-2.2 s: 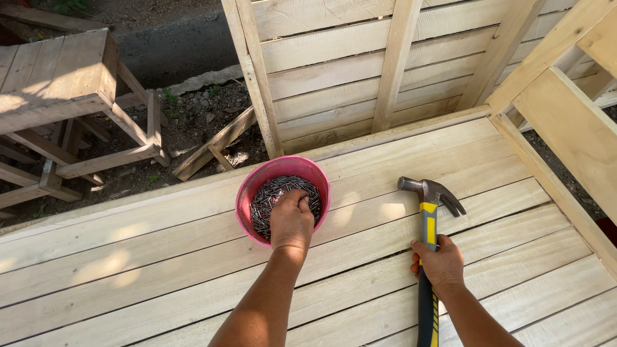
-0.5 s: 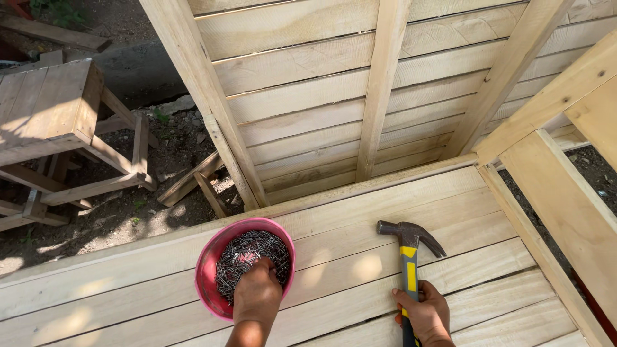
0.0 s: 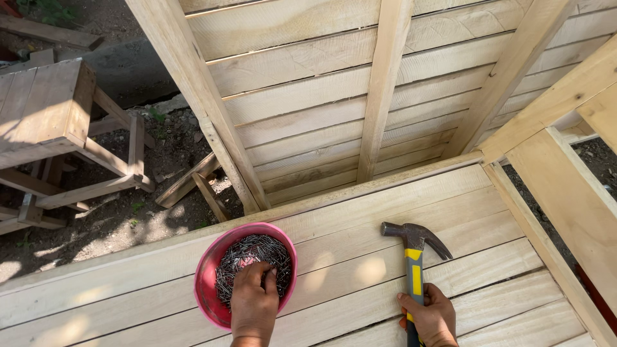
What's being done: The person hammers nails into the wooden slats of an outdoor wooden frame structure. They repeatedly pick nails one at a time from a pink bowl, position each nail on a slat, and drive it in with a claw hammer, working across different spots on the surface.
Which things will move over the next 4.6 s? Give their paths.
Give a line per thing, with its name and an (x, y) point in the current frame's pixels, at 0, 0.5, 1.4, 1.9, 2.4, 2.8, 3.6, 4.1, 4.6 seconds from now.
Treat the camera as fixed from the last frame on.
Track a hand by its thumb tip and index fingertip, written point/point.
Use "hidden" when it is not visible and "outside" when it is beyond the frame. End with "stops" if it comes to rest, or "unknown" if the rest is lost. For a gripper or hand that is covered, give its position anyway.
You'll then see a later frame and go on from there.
claw hammer with gray and yellow handle: (415, 284) (434, 279) (428, 260) (422, 246) (415, 246) (415, 246) (405, 237) (403, 240) (408, 237)
small steel nail: hidden (274, 273) (364, 210) stops
left hand: (271, 271)/(268, 267) (274, 268)/(273, 264) (364, 210)/(363, 211) (364, 209)/(362, 208) (363, 209)/(362, 208) (365, 211)/(363, 209) (363, 211)/(361, 210) (354, 244)/(342, 217) (353, 245)/(342, 215)
right hand: (398, 293)/(406, 295) (426, 278)/(421, 283) (425, 267)/(417, 275) (415, 263)/(417, 271) (413, 264)/(419, 264) (413, 263)/(420, 266) (403, 255)/(414, 253) (401, 258)/(414, 262) (403, 257)/(417, 263)

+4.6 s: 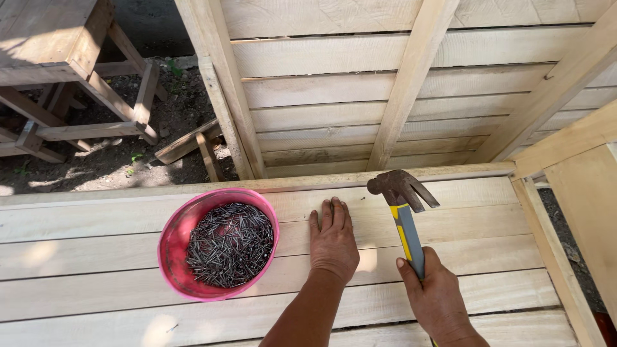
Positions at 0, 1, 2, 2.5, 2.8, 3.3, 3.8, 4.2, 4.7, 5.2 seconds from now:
claw hammer with gray and yellow handle: (410, 239) (408, 268) (409, 271) (408, 272) (408, 271) (412, 276) (430, 299) (429, 297) (427, 295) (424, 290)
small steel nail: hidden hidden hidden hidden (250, 256) (299, 239) (359, 248) (357, 243) (376, 235) (374, 232)
left hand: (346, 235)/(340, 200) (343, 242)/(340, 227) (258, 230)/(262, 224) (242, 238)/(248, 232) (246, 239)/(247, 236) (292, 232)/(297, 226) (357, 247)/(356, 241) (355, 242)/(356, 239) (375, 236)/(373, 233) (373, 232)/(372, 232)
right hand: (400, 260)/(414, 270) (398, 290)/(409, 299) (397, 291)/(411, 299) (396, 292)/(411, 301) (396, 291)/(412, 302) (403, 298)/(419, 302) (427, 322)/(436, 334) (428, 322)/(438, 333) (426, 321)/(436, 333) (422, 318)/(435, 329)

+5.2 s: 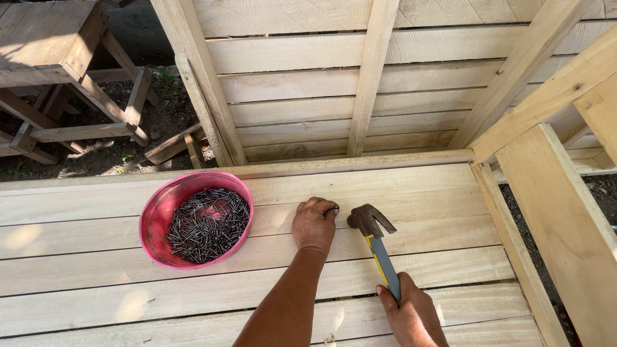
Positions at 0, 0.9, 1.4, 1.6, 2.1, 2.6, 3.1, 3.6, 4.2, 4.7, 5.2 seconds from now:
claw hammer with gray and yellow handle: (384, 263) (376, 255) (385, 248) (367, 251) (367, 248) (367, 259) (383, 272) (383, 274) (383, 273) (387, 276) (396, 292)
small steel nail: hidden hidden hidden hidden hidden hidden hidden hidden (237, 224) (253, 217) (332, 239)
left hand: (337, 210)/(336, 210) (334, 217)/(337, 211) (324, 255)/(322, 218) (323, 252)/(321, 217) (322, 254)/(320, 218) (319, 252)/(322, 219) (250, 203)/(257, 194) (248, 231)/(254, 228) (235, 224)/(241, 215) (252, 217)/(254, 209) (330, 240)/(329, 237)
right hand: (381, 288)/(394, 298) (372, 276)/(388, 287) (374, 268)/(386, 278) (362, 275)/(377, 289) (361, 270)/(377, 280) (364, 284)/(378, 293) (377, 295)/(389, 305) (378, 297)/(389, 306) (378, 299)/(387, 308) (383, 300)/(395, 309) (395, 318)/(405, 322)

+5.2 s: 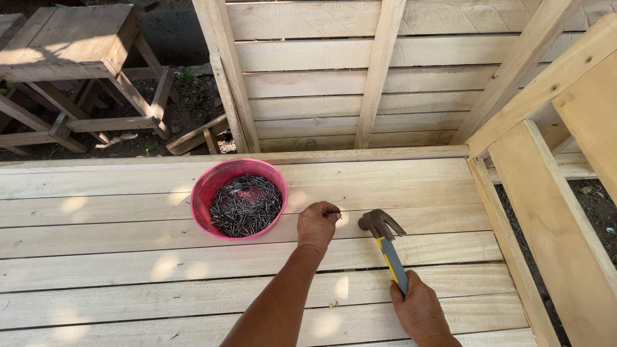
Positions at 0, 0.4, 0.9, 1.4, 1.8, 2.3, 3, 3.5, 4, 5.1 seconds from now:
claw hammer with gray and yellow handle: (394, 264) (394, 265) (393, 266) (393, 265) (394, 264) (382, 265) (386, 268) (376, 265) (395, 274) (395, 276)
left hand: (338, 216)/(337, 214) (348, 221)/(347, 220) (349, 221)/(349, 220) (348, 223)/(348, 222) (347, 223)/(349, 223) (342, 227)/(345, 222) (335, 256)/(330, 235) (334, 257)/(329, 239) (291, 209)/(299, 202) (259, 204)/(263, 201)
right hand: (392, 286)/(401, 290) (392, 284)/(402, 290) (392, 284)/(402, 289) (391, 285)/(402, 290) (388, 284)/(399, 294) (380, 284)/(390, 298) (378, 284)/(386, 293) (371, 286)/(381, 293) (389, 295)/(399, 305) (388, 295)/(399, 306)

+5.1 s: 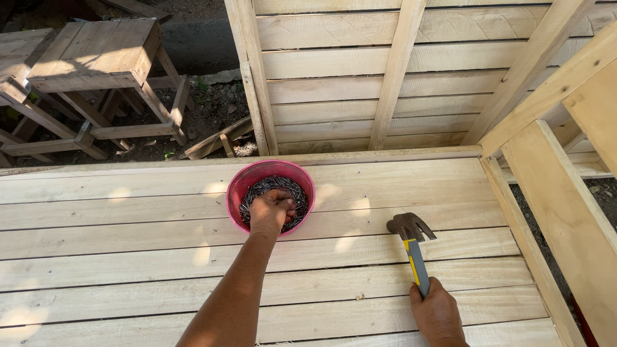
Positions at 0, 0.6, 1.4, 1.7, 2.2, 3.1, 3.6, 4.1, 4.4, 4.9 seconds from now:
claw hammer with gray and yellow handle: (418, 268) (418, 265) (423, 283) (423, 283) (419, 283) (413, 296) (407, 285) (415, 286) (411, 281) (421, 287)
small steel nail: (290, 203) (290, 206) (370, 247) (374, 246) (377, 250) (374, 248) (373, 249) (373, 249) (373, 249) hidden
left hand: (290, 201)/(293, 199) (286, 206)/(294, 199) (370, 248)/(369, 246) (373, 246)/(372, 245) (374, 249)/(376, 248) (370, 251)/(373, 248) (358, 275)/(352, 255) (357, 278)/(352, 257) (358, 277)/(353, 253) (352, 278)/(352, 247)
right hand: (413, 286)/(423, 297) (412, 285)/(423, 297) (423, 302)/(434, 309) (423, 301)/(434, 308) (417, 303)/(428, 313) (409, 316)/(421, 318) (404, 307)/(415, 311) (411, 308)/(421, 317) (407, 305)/(416, 315) (416, 307)/(430, 308)

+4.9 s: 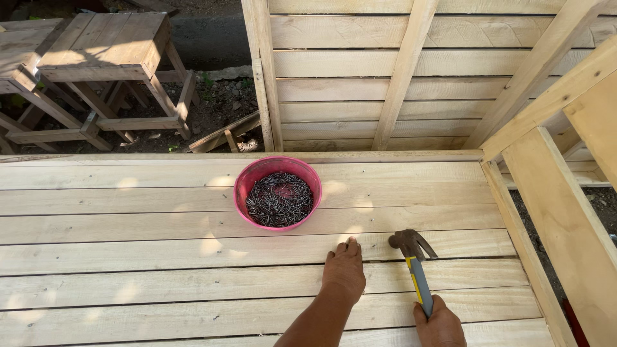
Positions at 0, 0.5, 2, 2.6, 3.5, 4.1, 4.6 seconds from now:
claw hammer with gray and yellow handle: (420, 284) (422, 286) (423, 286) (422, 285) (423, 285) (425, 285) (428, 303)
small steel nail: hidden hidden hidden hidden hidden (314, 210) (380, 272)
left hand: (355, 273)/(355, 243) (286, 208)/(287, 198) (291, 204)/(290, 203) (282, 207)/(292, 195) (292, 202)/(291, 200) (312, 208)/(315, 203) (380, 271)/(377, 270)
right hand: (415, 304)/(428, 306) (417, 305)/(430, 307) (418, 307)/(428, 316) (418, 305)/(429, 312) (419, 304)/(430, 309) (417, 303)/(428, 307) (429, 331)/(439, 340)

